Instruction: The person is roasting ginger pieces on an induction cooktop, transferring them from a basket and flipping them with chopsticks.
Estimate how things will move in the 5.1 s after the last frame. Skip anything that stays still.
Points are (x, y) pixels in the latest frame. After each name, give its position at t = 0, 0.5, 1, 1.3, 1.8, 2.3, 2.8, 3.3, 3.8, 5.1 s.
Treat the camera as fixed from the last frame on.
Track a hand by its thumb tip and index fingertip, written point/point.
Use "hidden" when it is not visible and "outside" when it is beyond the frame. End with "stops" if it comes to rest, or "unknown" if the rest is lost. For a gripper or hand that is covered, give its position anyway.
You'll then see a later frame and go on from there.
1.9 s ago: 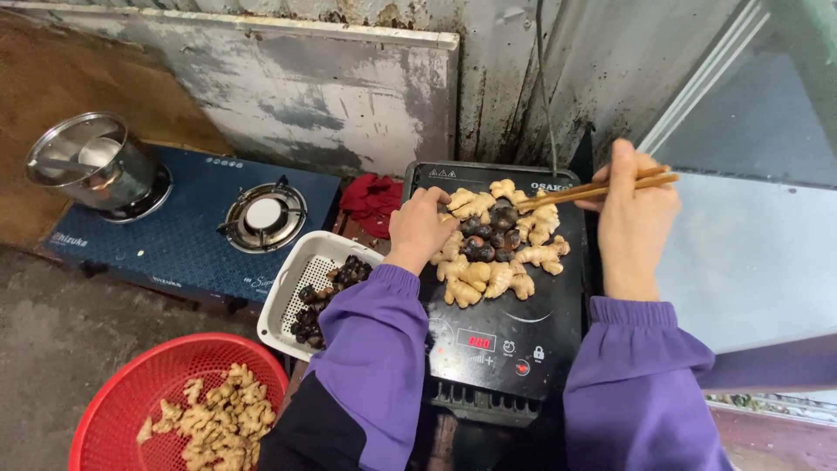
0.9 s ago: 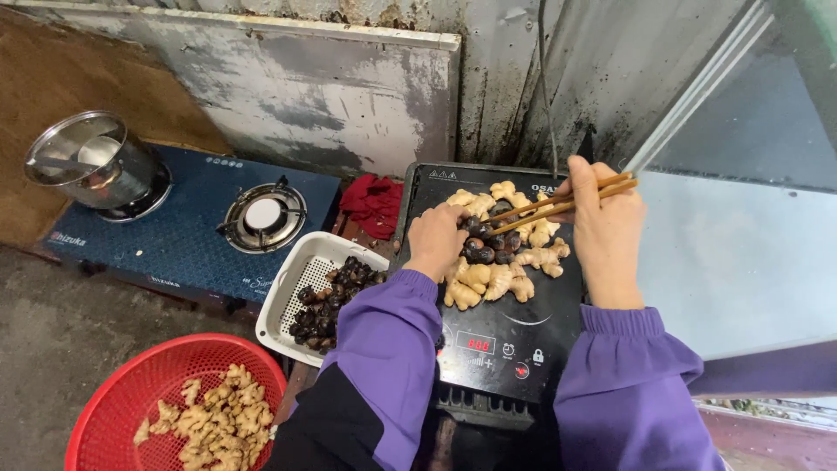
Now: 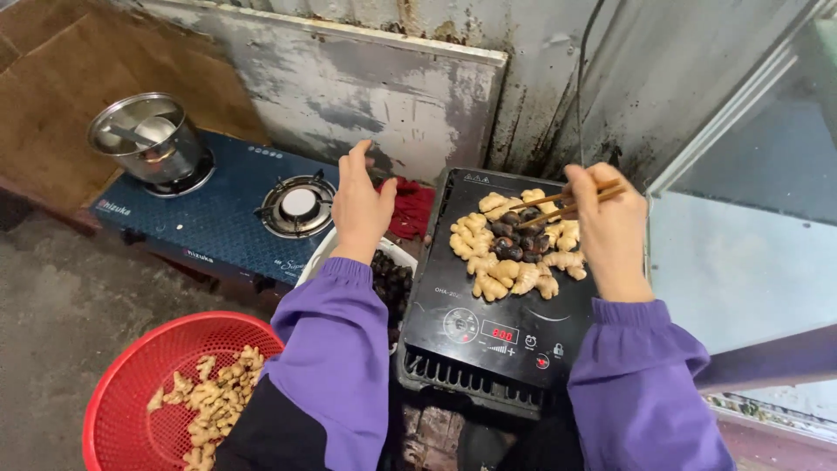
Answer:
pair of wooden chopsticks: (566, 204) (543, 204) (550, 223) (583, 213) (626, 210) (595, 217) (590, 214) (581, 207) (594, 214) (568, 222)
charred shallot: (511, 218) (461, 217) (497, 252) hidden hidden hidden hidden hidden hidden hidden
left hand: (390, 179)/(367, 142) (325, 197)/(295, 160) (377, 203)/(356, 166) (447, 229)/(450, 206) (514, 252)/(507, 231) (492, 231)/(489, 198) (438, 231)/(432, 205) (451, 237)/(444, 212) (457, 239)/(452, 215) (459, 247)/(452, 218)
right hand: (576, 166)/(572, 194) (553, 163)/(550, 190) (557, 184)/(557, 205) (606, 171)/(600, 198) (646, 167)/(629, 197) (599, 180)/(595, 204) (600, 177)/(594, 204) (603, 168)/(586, 197) (621, 168)/(595, 205) (569, 184)/(575, 215)

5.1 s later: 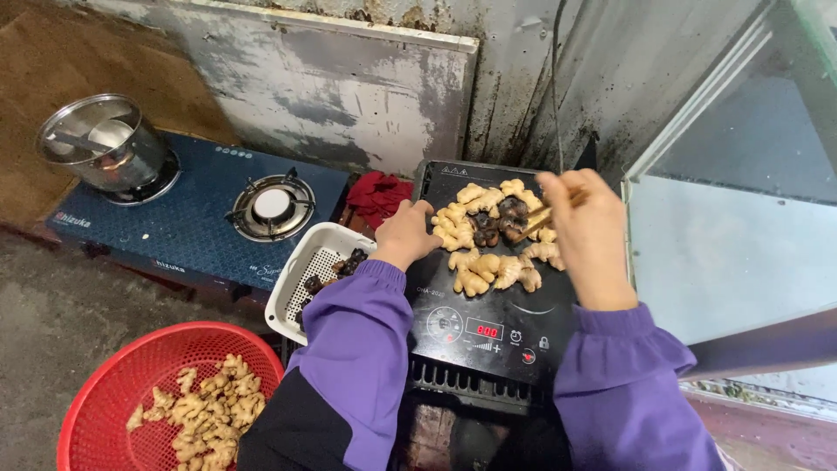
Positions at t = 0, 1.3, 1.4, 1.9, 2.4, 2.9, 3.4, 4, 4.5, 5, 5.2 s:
pair of wooden chopsticks: (545, 215) (582, 202) (583, 203) (591, 194) (595, 197) (595, 192) (614, 198) (606, 203) (620, 209) (612, 197) (618, 195)
left hand: (437, 243)/(429, 214) (454, 246)/(444, 218) (455, 247)/(445, 219) (453, 248)/(445, 221) (453, 247)/(445, 221) (461, 234)/(454, 209) (484, 222)/(481, 201) (473, 214)/(464, 195) (484, 208)/(482, 190) (503, 200)/(522, 185) (504, 193)/(524, 188)
right hand: (544, 174)/(552, 207) (590, 160)/(587, 196) (585, 162)/(583, 197) (604, 156)/(603, 182) (630, 157)/(604, 186) (621, 153)/(603, 183) (661, 160)/(638, 187) (637, 168)/(624, 190) (655, 165)/(636, 193) (644, 152)/(623, 184) (650, 149)/(630, 184)

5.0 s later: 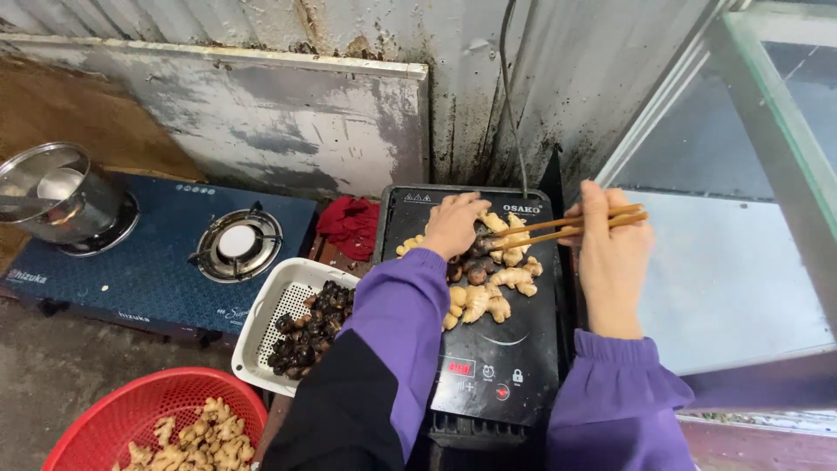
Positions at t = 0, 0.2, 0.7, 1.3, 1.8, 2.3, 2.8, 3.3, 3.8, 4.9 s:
pair of wooden chopsticks: (565, 228) (571, 225) (563, 225) (575, 231) (581, 254) (551, 271) (567, 258) (581, 251) (524, 244) hidden
left hand: (469, 223)/(487, 205) (470, 215)/(490, 207) (482, 214)/(501, 221) (445, 251)/(452, 215) (448, 328)/(434, 245) (424, 328)/(404, 240) (430, 328)/(415, 240) (394, 339)/(388, 250) outside/(451, 445) (462, 462)/(489, 422)
right hand: (592, 181)/(575, 213) (597, 177)/(582, 213) (582, 178)/(576, 215) (588, 185)/(599, 212) (591, 190)/(604, 221) (551, 206)/(551, 253) (574, 197)/(568, 239) (617, 181)/(594, 226) (581, 217)/(557, 248) unknown

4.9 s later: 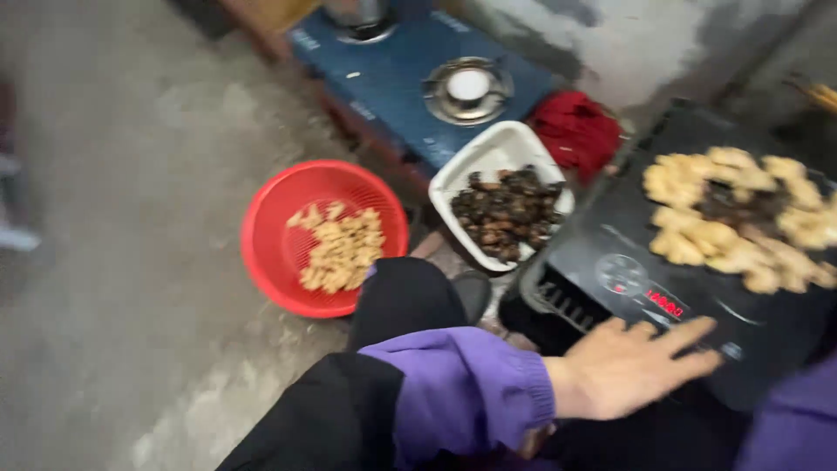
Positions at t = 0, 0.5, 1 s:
left hand: (657, 372)/(715, 361) (678, 317)/(675, 316) (551, 378)/(564, 333)

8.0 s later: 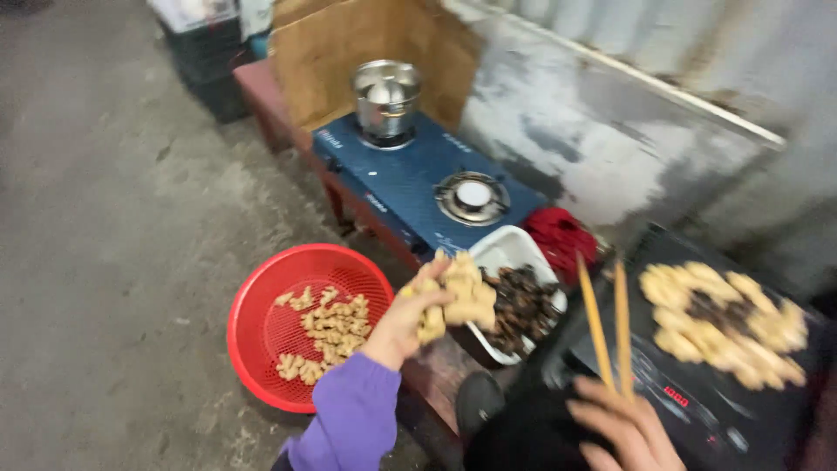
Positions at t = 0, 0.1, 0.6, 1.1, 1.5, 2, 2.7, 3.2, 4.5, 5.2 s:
pair of wooden chopsticks: (609, 340) (631, 395) outside outside outside (779, 418) (827, 407) outside outside outside
knobby ginger root: (468, 301) (511, 312) outside outside (815, 414) (748, 420) (776, 424) stops
thick ginger piece: (429, 314) (462, 322) (624, 453) (767, 458) (660, 316) (629, 314) (632, 319) (634, 328) stops
branched ginger piece: (451, 270) (493, 274) (749, 407) outside (609, 299) (611, 283) (617, 282) (658, 271) (661, 226) (741, 247)
left hand: (450, 295)/(448, 262) (486, 300)/(481, 263) (714, 459)/(723, 361) outside (663, 298)/(633, 253) (635, 299)/(619, 263) (633, 308)/(628, 276) (700, 270)/(661, 258) (677, 243)/(660, 229) (755, 270)/(744, 250)
right hand: (590, 445)/(574, 410) outside/(601, 431) outside/(824, 427) outside (784, 393)/(814, 439) (743, 412)/(765, 455) (795, 400)/(823, 412) outside outside outside

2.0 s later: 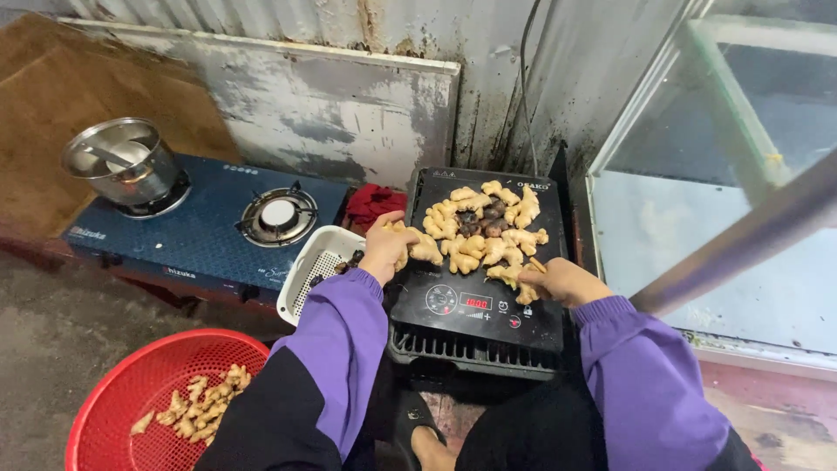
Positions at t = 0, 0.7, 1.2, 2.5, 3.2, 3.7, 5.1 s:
pair of wooden chopsticks: (538, 266) (554, 242) (575, 187) (591, 150) (598, 153) (595, 159) (570, 185)
branched ginger piece: (396, 233) (402, 229) (408, 210) (423, 163) (473, 155) (473, 178) (474, 176)
left hand: (416, 236)/(397, 213) (420, 243)/(409, 218) (429, 194)/(409, 196) (439, 171)/(425, 166) (488, 167)/(477, 155) (474, 174)/(463, 170) (472, 233)/(469, 219)
right hand: (518, 275)/(542, 295) (535, 249)/(557, 246) (629, 147)/(585, 186) (613, 139)/(590, 159) (617, 140)/(596, 159) (610, 141)/(594, 165) (599, 156)/(578, 179)

